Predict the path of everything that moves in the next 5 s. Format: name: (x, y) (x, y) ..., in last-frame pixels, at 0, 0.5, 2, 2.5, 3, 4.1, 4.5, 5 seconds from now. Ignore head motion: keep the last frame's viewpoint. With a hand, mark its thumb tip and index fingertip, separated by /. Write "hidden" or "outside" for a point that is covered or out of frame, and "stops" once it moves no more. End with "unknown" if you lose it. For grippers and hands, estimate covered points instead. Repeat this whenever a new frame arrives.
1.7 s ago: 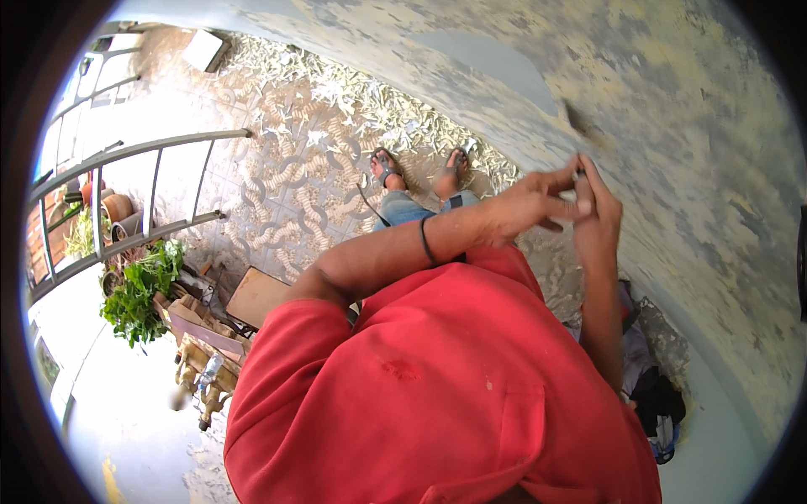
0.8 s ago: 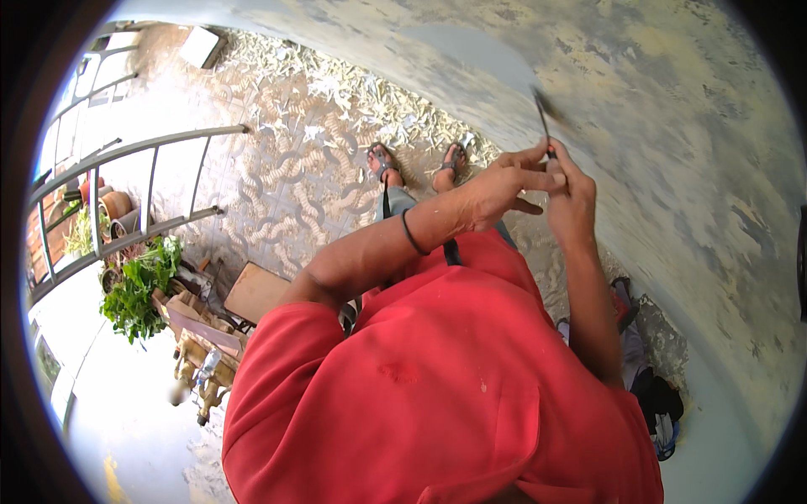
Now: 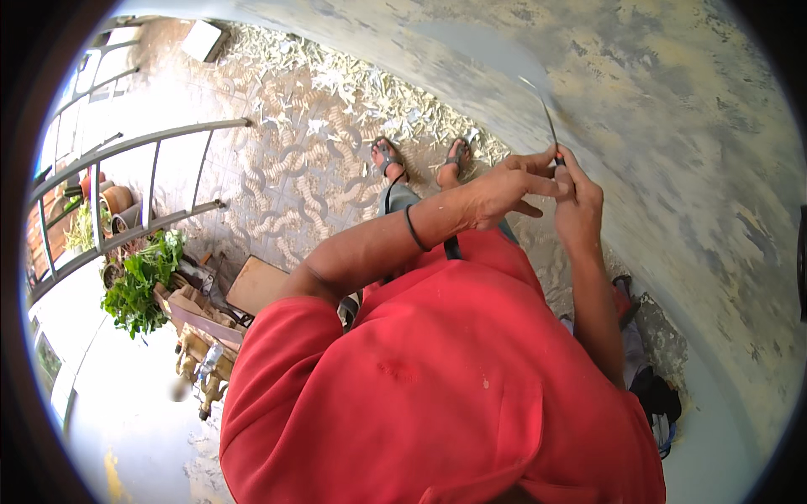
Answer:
metal paint scraper: (557, 151) (562, 162) (558, 147) (570, 164) stops
left hand: (564, 189)/(553, 158) (564, 200)/(558, 165) (578, 188)/(555, 147) (581, 201)/(563, 151) (576, 201)/(558, 153) (579, 188)/(559, 132) (585, 189)/(561, 136) (581, 176)/(570, 133)
right hand: (565, 171)/(561, 148) (567, 180)/(564, 159) (566, 174)/(562, 155) (567, 187)/(567, 166) (568, 184)/(563, 163) (572, 179)/(566, 160) stops

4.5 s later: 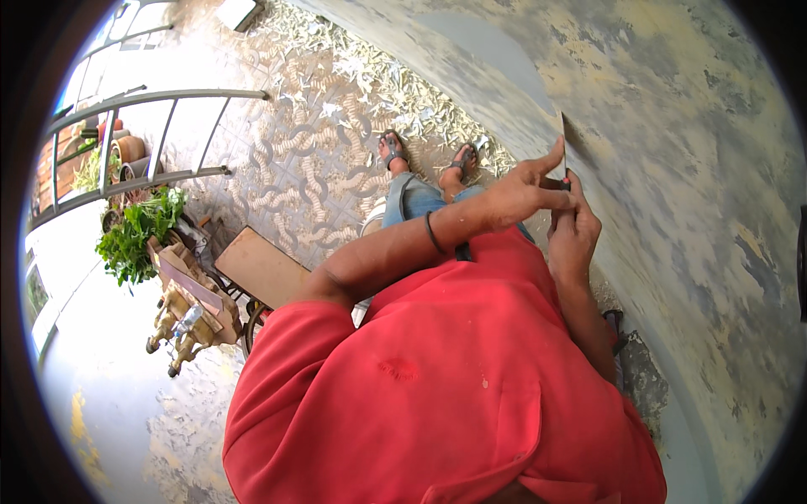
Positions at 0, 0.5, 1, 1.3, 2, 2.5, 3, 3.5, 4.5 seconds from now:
metal paint scraper: (566, 168) (562, 169) (566, 167) (567, 168) (567, 177) (560, 174) (549, 131) (561, 154) (539, 134)
left hand: (570, 199)/(556, 144) (568, 185)/(566, 142) (573, 175)/(568, 145) (570, 172)/(567, 150) (569, 177)/(567, 152) (563, 182)/(557, 148) (559, 144)/(554, 117) (564, 161)/(555, 123) (545, 131)/(548, 116)
right hand: (564, 197)/(564, 175) (562, 194)/(562, 171) (567, 192)/(565, 168) (566, 190)/(559, 168) (567, 192)/(560, 171) (561, 202)/(560, 175) (557, 166)/(554, 139) (558, 183)/(561, 149) (543, 150)/(538, 129)

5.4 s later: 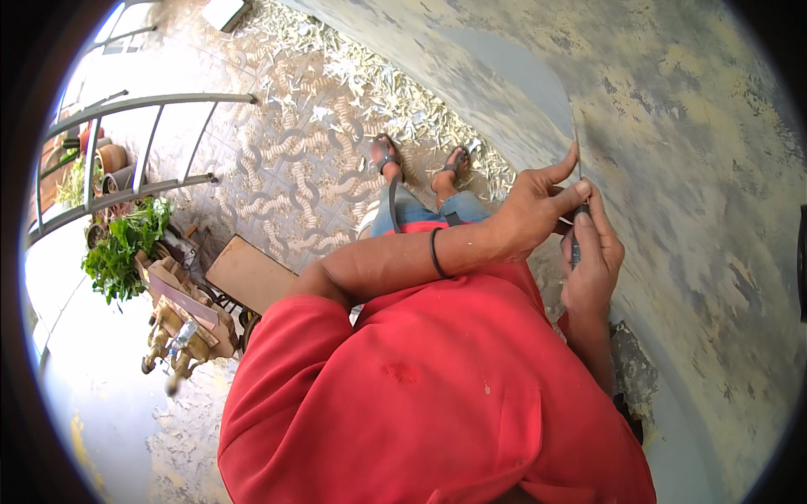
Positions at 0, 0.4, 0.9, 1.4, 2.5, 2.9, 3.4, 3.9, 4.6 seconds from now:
metal paint scraper: (581, 176) (593, 171) (581, 155) (553, 132) (562, 118) (558, 110) (550, 118) (533, 141) (575, 138)
left hand: (582, 176)/(581, 152) (593, 171)/(587, 146) (583, 158)/(581, 138) (564, 138)/(569, 126) (563, 123)/(580, 129) (560, 111)/(577, 121) (550, 115)/(566, 129) (523, 128)/(540, 149) (582, 135)/(577, 123)
right hand: (581, 203)/(581, 174) (593, 198)/(590, 170) (581, 185)/(578, 158) (563, 162)/(557, 138) (558, 156)/(557, 123) (556, 141)/(554, 110) (556, 142)/(544, 122) (458, 197)/(499, 166) (571, 194)/(586, 155)

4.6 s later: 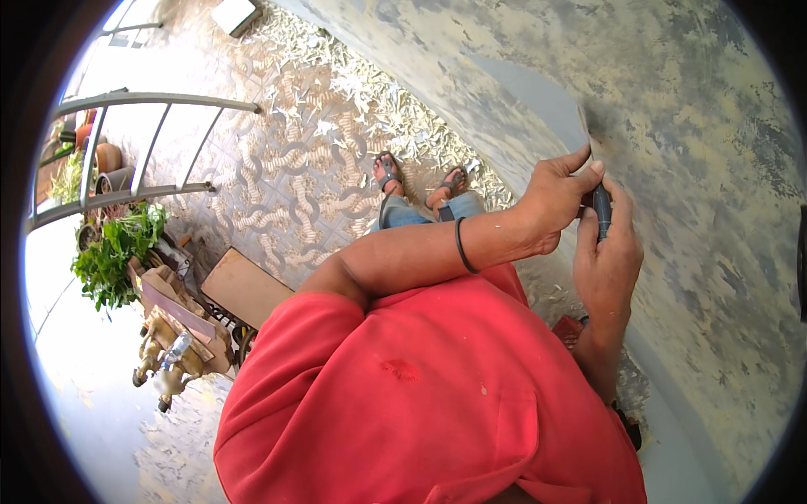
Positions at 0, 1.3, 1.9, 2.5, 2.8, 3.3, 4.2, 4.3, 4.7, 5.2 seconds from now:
metal paint scraper: (594, 166) (596, 165) (565, 146) (566, 143) (567, 122) (569, 118) (541, 116) (541, 117) (542, 118) (523, 138)
left hand: (600, 164)/(591, 152) (593, 164)/(602, 175) (568, 137)/(578, 150) (561, 136)/(572, 149) (565, 125)/(577, 140) (563, 125)/(573, 136) (539, 122)/(548, 132) (536, 124)/(546, 135) (530, 130)/(539, 138) (520, 141)/(530, 151)
right hand: (593, 213)/(605, 181) (581, 192)/(598, 165) (553, 164)/(569, 147) (548, 167)/(571, 137) (551, 154)/(571, 127) (546, 149)/(563, 133) (523, 141)/(539, 122) (522, 144)/(539, 123) (515, 149)/(535, 122) (501, 162)/(526, 147)

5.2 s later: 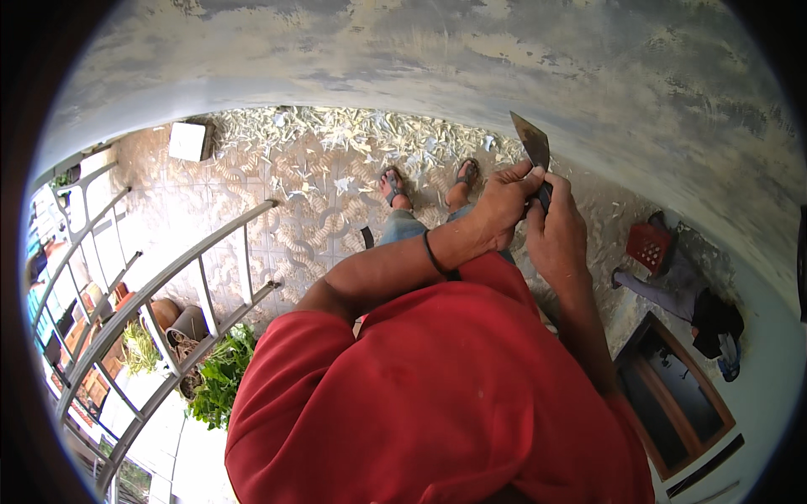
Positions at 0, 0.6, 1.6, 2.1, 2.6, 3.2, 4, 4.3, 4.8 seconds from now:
metal paint scraper: (540, 164) (597, 171) (568, 145) (573, 152) (545, 145) (523, 171) (536, 191) (501, 182) (459, 120)
left hand: (538, 166)/(550, 171) (593, 174)/(606, 194) (559, 144)/(576, 158) (566, 157)/(583, 178) (538, 149)/(553, 166) (523, 177)/(527, 190) (453, 160)/(458, 128) (408, 148)/(382, 99) unknown
right hand: (533, 200)/(546, 172) (597, 205)/(602, 183) (567, 162)/(567, 156) (573, 188)/(579, 165) (541, 175)/(548, 162) (527, 199)/(532, 192) (539, 207)/(525, 202) (504, 201)/(496, 179) (437, 135)/(453, 118)

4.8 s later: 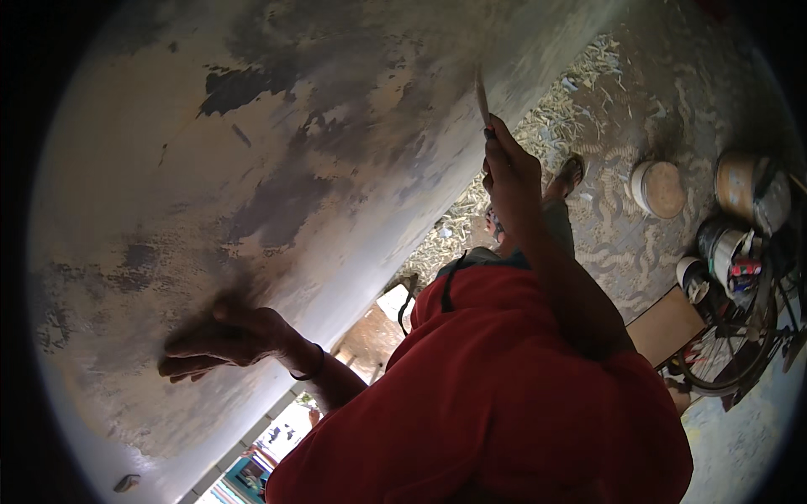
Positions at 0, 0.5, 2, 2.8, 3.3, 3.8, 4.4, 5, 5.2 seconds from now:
metal paint scraper: (487, 118) (491, 116) (501, 110) (510, 98) (521, 95) (537, 116) (518, 89) (526, 71) (529, 73)
right hand: (488, 143)/(485, 121) (492, 133)/(479, 118) (509, 113)/(498, 101) (517, 98)/(506, 89) (526, 106)/(519, 97) (540, 151)/(543, 131) (531, 99)/(528, 85) (545, 77)/(540, 64) (552, 88)/(546, 87)

